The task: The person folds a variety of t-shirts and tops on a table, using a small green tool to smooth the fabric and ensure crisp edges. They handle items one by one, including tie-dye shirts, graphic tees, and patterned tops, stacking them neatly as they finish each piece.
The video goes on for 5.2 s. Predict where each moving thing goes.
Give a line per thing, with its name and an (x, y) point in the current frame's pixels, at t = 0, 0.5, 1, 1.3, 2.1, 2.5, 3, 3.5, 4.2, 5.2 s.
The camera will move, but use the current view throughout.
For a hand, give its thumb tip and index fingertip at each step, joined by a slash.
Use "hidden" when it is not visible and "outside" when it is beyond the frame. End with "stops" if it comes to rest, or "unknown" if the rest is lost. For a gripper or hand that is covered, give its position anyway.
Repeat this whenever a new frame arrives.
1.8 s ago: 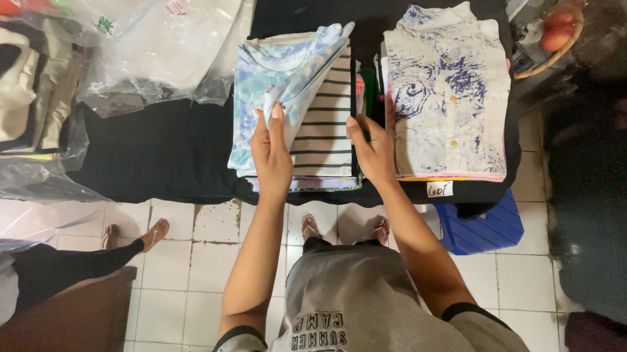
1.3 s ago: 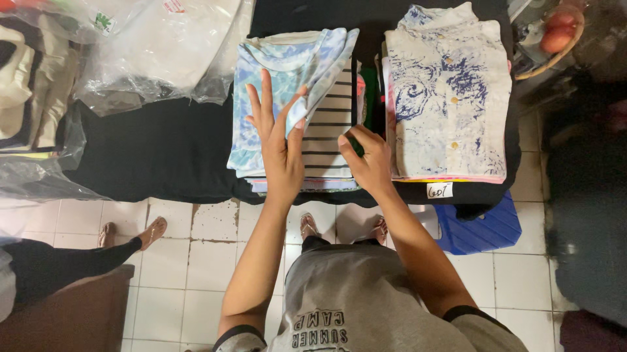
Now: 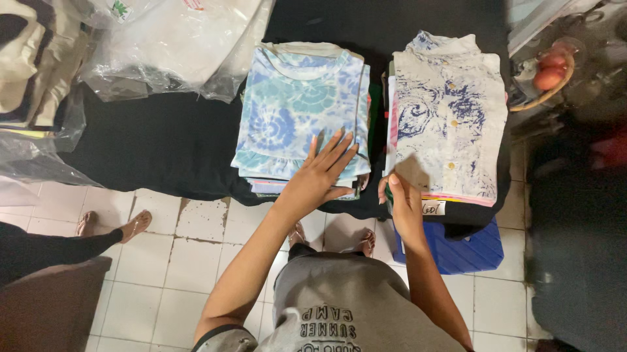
small green spray bottle: (389, 196) (388, 198) (370, 157) (360, 162) (352, 169) (375, 174) (380, 173) (393, 167) (399, 174) (529, 163)
bundle of folded tops with blue tie-dye top: (303, 113) (305, 116) (297, 109) (296, 109) (293, 111) (301, 111) (314, 116) (317, 112) (323, 111) (451, 85)
left hand: (350, 192)/(354, 146) (351, 174)/(363, 140) (305, 121)/(310, 94) (307, 117)/(301, 87) (311, 121)/(308, 91) (330, 134)/(331, 105) (352, 208)/(349, 190) (266, 170)/(279, 168) (270, 142)/(275, 143) (376, 111)/(379, 106)
right hand: (392, 176)/(382, 196) (395, 174)/(381, 189) (358, 146)/(357, 160) (345, 155)/(352, 157) (335, 163)/(345, 164) (359, 169)/(371, 169) (366, 146)/(365, 145) (375, 148)/(375, 145) (384, 154)/(380, 150) (526, 137)/(521, 125)

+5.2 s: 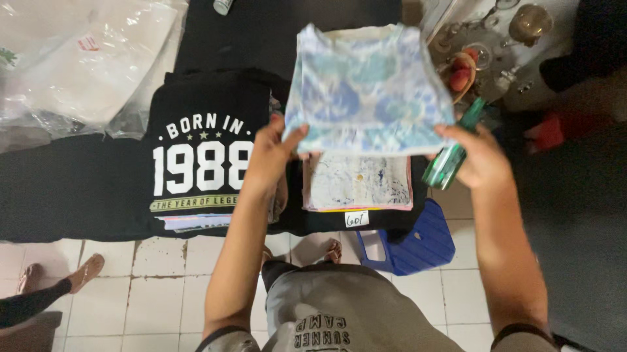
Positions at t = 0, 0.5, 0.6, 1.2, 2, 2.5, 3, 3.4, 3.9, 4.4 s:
small green spray bottle: (452, 152) (426, 201) (415, 207) (454, 164) (408, 158) (302, 156) (200, 154) (245, 121) (291, 199) (292, 205)
bundle of folded tops with blue tie-dye top: (367, 93) (344, 146) (340, 148) (342, 155) stops
left hand: (303, 129)/(308, 123) (294, 186)/(294, 183) (294, 192)/(291, 188) (323, 169)/(311, 139) (335, 178)/(321, 149) (200, 222)/(197, 206) (129, 227)/(123, 212) (177, 226)/(175, 207) (266, 223)/(262, 193) (256, 221)/(262, 196)
right hand: (443, 128)/(438, 118) (410, 186)/(408, 175) (401, 190)/(400, 181) (434, 153)/(443, 137) (386, 155)/(396, 142) (253, 186)/(259, 194) (180, 155)/(206, 147) (220, 110)/(245, 119) (300, 168)/(283, 183) (311, 170)/(289, 199)

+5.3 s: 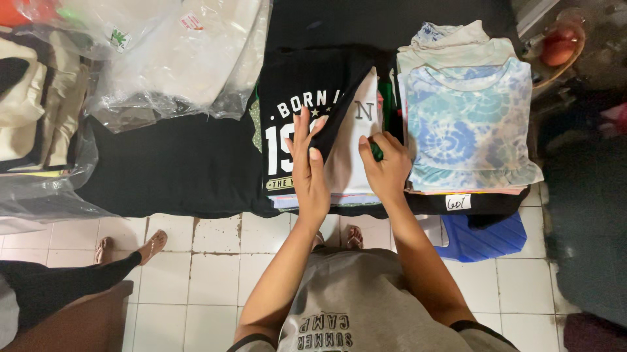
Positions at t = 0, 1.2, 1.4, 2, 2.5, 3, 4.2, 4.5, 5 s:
small green spray bottle: (376, 151) (397, 140) (394, 150) (421, 190) (380, 149) (362, 116) (404, 189) (401, 188) (374, 146)
bundle of folded shirts with black 'Born in 1988' tee: (306, 119) (299, 118) (304, 121) (319, 123) (304, 116) (294, 111) (318, 123) (317, 122) (295, 110)
left hand: (314, 147)/(321, 119) (310, 123)/(323, 95) (327, 137)/(339, 111) (369, 189)/(372, 157) (304, 147)/(314, 136) (293, 135)/(300, 126) (367, 191)/(368, 153) (368, 187)/(370, 152) (291, 138)/(304, 131)
right hand: (361, 139)/(371, 145) (387, 126)/(389, 134) (386, 138)/(387, 148) (442, 161)/(419, 174) (368, 138)/(371, 144) (347, 107)/(358, 112) (420, 154)/(403, 176) (414, 154)/(396, 176) (364, 136)/(367, 141)

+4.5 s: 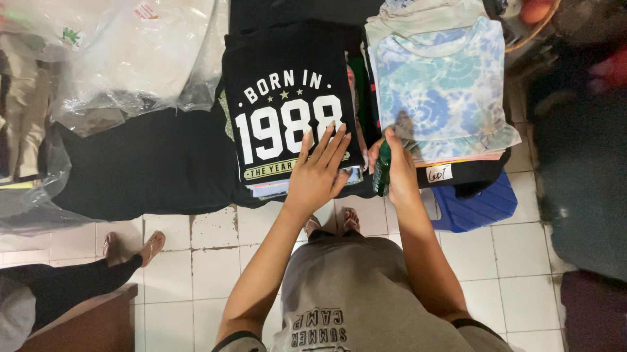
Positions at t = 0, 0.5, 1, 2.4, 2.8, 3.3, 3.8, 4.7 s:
small green spray bottle: (382, 167) (352, 127) (331, 114) (381, 145) (400, 161) (391, 165) (341, 118) hidden
bundle of folded shirts with black 'Born in 1988' tee: (289, 108) (264, 97) (264, 99) (288, 109) (293, 110) (292, 108) (264, 100) (287, 109)
left hand: (348, 170)/(346, 133) (262, 126)/(277, 119) (262, 125)/(275, 116) (345, 162)/(339, 126) (353, 178)/(350, 132) (348, 163)/(343, 127) (257, 128)/(264, 111) (315, 146)/(309, 118)
right hand: (392, 130)/(377, 155) (340, 117)/(344, 122) (317, 109)/(331, 114) (394, 110)/(378, 130) (421, 125)/(400, 148) (407, 128)/(390, 148) (327, 110)/(333, 120) (366, 141)/(362, 154)

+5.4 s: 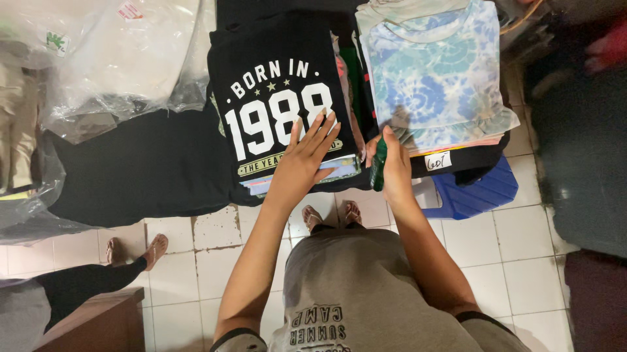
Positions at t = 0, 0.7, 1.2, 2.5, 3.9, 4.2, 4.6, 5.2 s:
small green spray bottle: (378, 164) (352, 123) (333, 94) (391, 168) (330, 119) (352, 136) (367, 175) (388, 164)
bundle of folded shirts with black 'Born in 1988' tee: (278, 106) (272, 96) (259, 97) (279, 110) (260, 104) (262, 108) (279, 108) (301, 106)
left hand: (338, 172)/(340, 125) (293, 133)/(280, 108) (255, 134)/(243, 117) (343, 177)/(350, 136) (274, 141)/(252, 103) (293, 142)/(280, 110) (343, 175)/(337, 149) (244, 181)/(270, 172)
right hand: (390, 128)/(375, 151) (359, 112)/(353, 134) (321, 82)/(325, 90) (417, 131)/(397, 148) (314, 111)/(326, 117) (340, 123)/(342, 137) (346, 133)/(341, 147) (366, 142)/(365, 135)

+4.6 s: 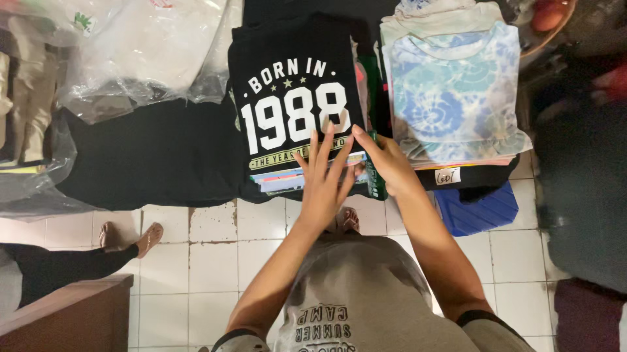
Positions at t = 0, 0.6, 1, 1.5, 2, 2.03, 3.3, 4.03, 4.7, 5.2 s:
small green spray bottle: (376, 174) (397, 166) (414, 133) outside (624, 8) (620, 7) (511, 157) (503, 103) (482, 73) (499, 87)
bundle of folded shirts with black 'Born in 1988' tee: (295, 101) (315, 102) (335, 84) outside outside outside (428, 79) (413, 75) (434, 75) (434, 75)
left hand: (352, 172)/(349, 145) (253, 170)/(279, 165) (285, 113)/(284, 104) outside outside outside (377, 135)/(362, 119) (373, 81)/(352, 69) (470, 81)/(462, 37) (438, 72)/(428, 38)
right hand: (359, 131)/(352, 145) (377, 142)/(376, 136) (398, 99)/(390, 100) outside outside outside (492, 131)/(488, 113) (474, 101)/(468, 87) (469, 61)/(481, 31) (481, 70)/(488, 53)

